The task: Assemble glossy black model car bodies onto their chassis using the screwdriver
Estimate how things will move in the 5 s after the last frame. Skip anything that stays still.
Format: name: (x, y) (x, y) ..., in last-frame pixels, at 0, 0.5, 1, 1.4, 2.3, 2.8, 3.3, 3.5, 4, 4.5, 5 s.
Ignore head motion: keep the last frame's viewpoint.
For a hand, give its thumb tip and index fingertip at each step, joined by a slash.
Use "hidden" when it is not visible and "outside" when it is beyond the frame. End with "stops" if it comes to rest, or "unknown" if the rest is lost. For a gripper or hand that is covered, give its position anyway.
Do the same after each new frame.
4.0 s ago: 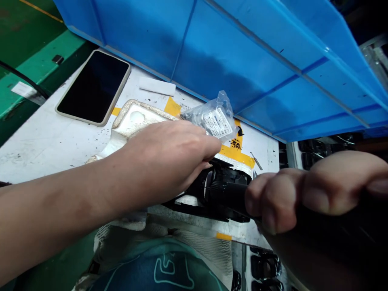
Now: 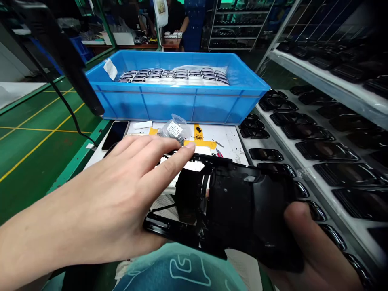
glossy black model car body: (224, 210) (214, 180) (214, 182) (215, 187) (213, 185) (210, 185) (207, 183) (202, 182) (206, 184) (200, 181) (206, 185)
left hand: (165, 211)/(198, 144) (213, 202)/(222, 163) (206, 192)/(218, 167) (205, 196)/(223, 170) (211, 249)/(225, 181) (206, 227)/(213, 173) (205, 218)/(217, 166) (191, 218)/(209, 176) (209, 230)/(211, 172) (202, 226)/(205, 171) (200, 223)/(208, 176)

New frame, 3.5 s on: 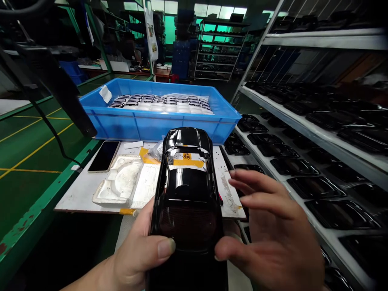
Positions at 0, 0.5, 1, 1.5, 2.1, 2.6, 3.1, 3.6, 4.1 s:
glossy black model car body: (187, 206) (191, 207) (186, 205) (191, 208) (190, 210) (184, 186) (173, 179) stops
left hand: (177, 242)/(193, 199) (192, 251)/(195, 195) (187, 248)/(191, 194) (185, 246)/(193, 199) (181, 244)/(194, 205) (180, 200)/(159, 169) (179, 184)/(170, 178) stops
right hand: (221, 245)/(246, 202) (202, 270)/(220, 253) (204, 256)/(211, 258) (219, 227)/(220, 213) (212, 213)/(199, 180) (190, 193)/(188, 178) (178, 180)/(178, 172) (181, 181)/(182, 177) (182, 185)/(179, 177)

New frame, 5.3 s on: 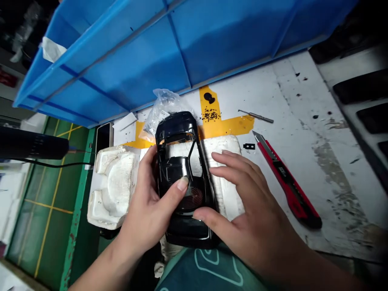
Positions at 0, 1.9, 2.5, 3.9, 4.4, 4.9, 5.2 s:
glossy black model car body: (185, 178) (192, 165) (181, 177) (181, 173) (179, 172) stops
left hand: (183, 177)/(160, 147) (191, 190)/(200, 147) (197, 223)/(158, 147) (191, 182)/(175, 155) (190, 195)/(165, 155) (184, 189)/(177, 171) (180, 185)/(176, 174)
right hand: (202, 201)/(211, 173) (234, 192)/(215, 176) (193, 184)/(182, 156) (207, 176)/(196, 172) (198, 182)/(194, 168) (189, 179)/(183, 167) (189, 179)/(179, 170)

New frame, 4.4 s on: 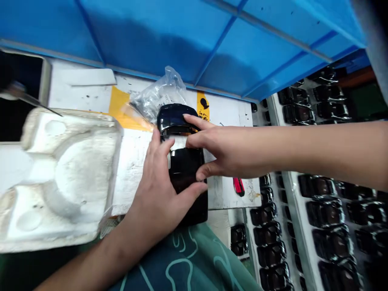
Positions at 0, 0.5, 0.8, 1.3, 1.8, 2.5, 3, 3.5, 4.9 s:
glossy black model car body: (182, 163) (182, 165) (181, 163) (183, 171) stops
left hand: (197, 184)/(173, 145) (194, 179)/(178, 162) (189, 176)/(178, 165) (176, 186)/(171, 167) (189, 209)/(171, 163) (191, 214)/(171, 165) (191, 211)/(173, 163) stops
right hand: (197, 173)/(195, 161) (190, 171)/(183, 159) (194, 170)/(179, 162) (223, 184)/(227, 169) (208, 216)/(204, 215) (201, 224)/(198, 220) (203, 230)/(200, 223) (222, 227)/(208, 221) (202, 208)/(199, 210)

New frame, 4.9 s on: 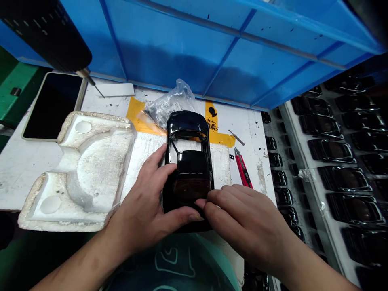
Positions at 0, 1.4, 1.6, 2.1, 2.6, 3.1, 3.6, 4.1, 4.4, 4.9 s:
left hand: (195, 212)/(181, 165) (180, 191)/(179, 167) (180, 189)/(180, 167) (181, 171)/(184, 176) (189, 171)/(184, 176) (203, 178)/(184, 165) (207, 179)/(184, 165) (206, 180)/(183, 156) (200, 187)/(182, 165) (196, 179)/(180, 174)
right hand: (208, 210)/(205, 213) (204, 195)/(212, 188) (202, 179)/(200, 153) (194, 177)/(188, 163) (203, 177)/(190, 163) (211, 176)/(193, 165) (211, 173)/(191, 163) (211, 175)/(184, 161) (199, 177)/(181, 157) (194, 176)/(183, 162)

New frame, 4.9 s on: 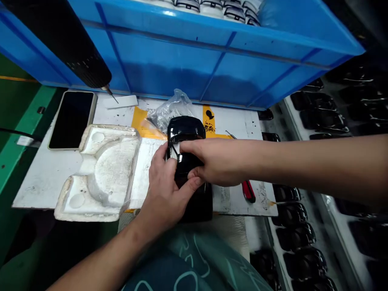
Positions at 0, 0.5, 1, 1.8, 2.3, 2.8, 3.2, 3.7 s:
glossy black model car body: (189, 167) (191, 174) (191, 178) (183, 171) (187, 171) (238, 230) hidden hidden
left hand: (194, 177)/(181, 174) (180, 191)/(169, 166) (181, 187)/(177, 166) (171, 173)/(177, 172) (179, 166)/(176, 169) (203, 171)/(210, 177) unknown
right hand: (193, 175)/(183, 163) (210, 181)/(210, 164) (215, 201)/(210, 203) (200, 205)/(196, 205) (190, 220)/(204, 179) outside/(297, 179) unknown

